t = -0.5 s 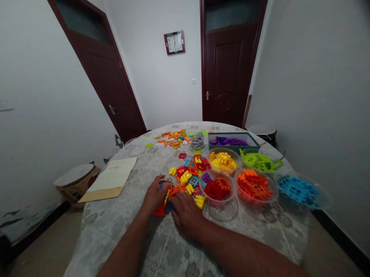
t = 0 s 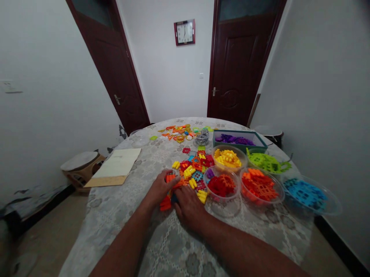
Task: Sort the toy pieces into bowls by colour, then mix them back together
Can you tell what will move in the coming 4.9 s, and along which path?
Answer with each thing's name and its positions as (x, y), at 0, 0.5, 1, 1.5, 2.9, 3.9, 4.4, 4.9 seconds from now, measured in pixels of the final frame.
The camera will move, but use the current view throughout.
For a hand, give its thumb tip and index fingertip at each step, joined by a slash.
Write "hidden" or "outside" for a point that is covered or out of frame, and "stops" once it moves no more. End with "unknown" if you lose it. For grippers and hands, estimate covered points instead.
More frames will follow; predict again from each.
solid blue toothed tile: (174, 199) (176, 199) (178, 199) (184, 193) stops
orange toothed tile: (171, 178) (173, 183) (167, 178) (159, 173) (164, 181) (160, 176) (158, 186) (156, 188)
yellow toothed frame: (169, 192) (169, 195) (167, 195) (158, 189) (158, 198) (159, 193) (156, 198) (154, 198)
grey toothed piece: hidden hidden hidden hidden (184, 169) (175, 159) (166, 173) hidden
left hand: (177, 178)/(174, 172) (171, 177)/(175, 173) (171, 180)/(170, 170) (161, 175)/(164, 166) (165, 184)/(171, 174) (162, 171)/(167, 168) (161, 172)/(166, 175) (164, 174)/(165, 180)
right hand: (177, 205)/(171, 193) (177, 205)/(170, 193) (178, 203)/(171, 195) (183, 196)/(177, 186) (190, 165)/(189, 165) (180, 155)/(181, 153) (169, 172)/(170, 170) (179, 170)/(177, 172)

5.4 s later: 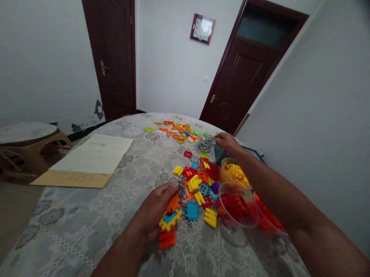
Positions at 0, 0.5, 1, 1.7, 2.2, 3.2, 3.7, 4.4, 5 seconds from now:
orange toothed tile: (173, 203) (174, 204) (176, 207) (171, 197) (179, 197) (269, 201) (239, 209) stops
yellow toothed frame: (171, 220) (171, 221) (172, 227) (170, 216) (172, 223) (168, 209) (168, 209) (171, 217) (214, 187)
blue toothed frame: hidden hidden hidden hidden hidden (179, 190) (178, 190) (181, 195) (185, 195)
left hand: (183, 185)/(181, 192) (182, 184)/(183, 192) (188, 189)/(188, 193) (178, 185)/(176, 181) (181, 185)/(181, 189) (172, 178)/(178, 185) (172, 179)/(177, 185) (178, 180)/(179, 188) (186, 193)/(183, 183)
right hand: (216, 141)/(214, 139) (204, 151)/(201, 150) (200, 173)/(199, 172) (205, 140)/(205, 140) (175, 209)/(173, 192) (272, 213)/(276, 204) (253, 215)/(249, 200) (184, 238)/(172, 224) (221, 193)/(216, 186)

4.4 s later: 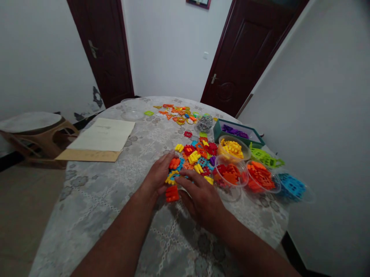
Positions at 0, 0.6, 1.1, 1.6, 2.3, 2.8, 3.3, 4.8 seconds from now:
orange ridged block: (174, 164) (177, 162) (181, 161) (183, 161) (177, 159) (178, 159) (179, 162) hidden
yellow toothed frame: (172, 178) (209, 155) hidden hidden hidden hidden hidden hidden
blue toothed frame: (180, 163) (184, 164) (185, 165) (196, 165) (298, 174) (288, 173) hidden hidden
left hand: (177, 150)/(179, 158) (184, 161)/(182, 155) (185, 160)/(185, 156) (187, 159)/(185, 156) (183, 161)/(181, 155) stops
right hand: (183, 190)/(173, 181) (214, 160)/(210, 155) (216, 155)/(212, 149) (197, 173)/(197, 160) (295, 174)/(299, 167) (288, 171)/(290, 164) (207, 200)/(197, 187) (302, 174)/(297, 168)

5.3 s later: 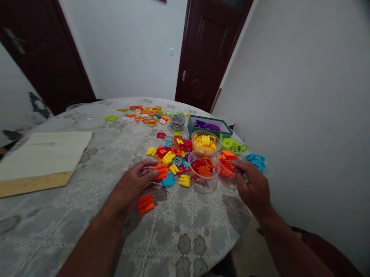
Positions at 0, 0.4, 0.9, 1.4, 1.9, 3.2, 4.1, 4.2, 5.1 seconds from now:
orange ridged block: (146, 204) (146, 204) (146, 204) (146, 204) (146, 204) (158, 186) (157, 186) (157, 188) hidden
orange ridged block: (161, 171) (168, 185) (227, 161) (245, 161) hidden hidden hidden hidden hidden
yellow ridged block: (184, 181) (184, 181) (184, 181) (184, 181) (184, 181) (172, 186) (176, 186) (177, 186) (198, 166)
left hand: (160, 170)/(157, 166) (168, 185)/(165, 182) (164, 177)/(160, 177) (156, 166)/(151, 169) (152, 165)/(147, 166) (171, 194)/(164, 167) (165, 191)/(167, 171) (164, 190)/(167, 175) (162, 183)/(166, 180)
right hand: (236, 170)/(231, 164) (171, 197)/(171, 177) (230, 171)/(231, 157) (245, 164)/(244, 157) (247, 163)/(244, 158) (174, 191)/(169, 184) (176, 193)/(171, 184) (176, 194)/(172, 183) (203, 166)/(200, 162)

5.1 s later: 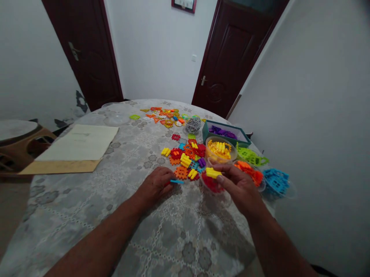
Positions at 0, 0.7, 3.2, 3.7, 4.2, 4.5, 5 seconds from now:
yellow ridged block: (213, 173) (202, 193) hidden hidden hidden hidden hidden
bunch of mixed toy pieces: (187, 158) (187, 158) (169, 167) (167, 168) (166, 172) stops
left hand: (173, 183)/(178, 181) (178, 202)/(180, 182) (170, 190)/(161, 165) (171, 191)/(160, 166) (169, 193)/(160, 165) (168, 192)/(159, 164) (170, 192)/(162, 166)
right hand: (219, 174)/(215, 168) (207, 196)/(204, 188) unknown

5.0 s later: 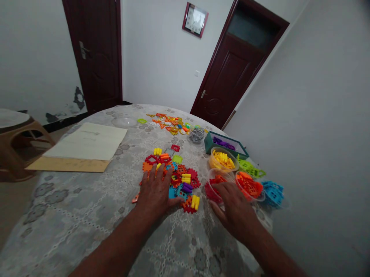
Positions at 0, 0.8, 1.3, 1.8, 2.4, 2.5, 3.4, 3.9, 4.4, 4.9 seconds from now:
yellow ridged block: (195, 202) (195, 202) (195, 202) (183, 188) stops
left hand: (180, 198)/(173, 171) (178, 196)/(171, 171) (172, 217)/(174, 175) (169, 195)/(172, 172) (174, 193)/(177, 170) (174, 193)/(177, 170) (166, 200)/(158, 177) (175, 190)/(172, 173) (183, 183)/(177, 172) (186, 180)/(184, 174)
right hand: (212, 199)/(211, 189) (222, 192)/(218, 190) (193, 210)/(191, 189) (182, 194)/(180, 176) (178, 191)/(179, 178) (178, 191)/(179, 178) (180, 192)/(179, 180) (180, 191)/(178, 180) (182, 193)/(178, 185) (183, 193)/(180, 186)

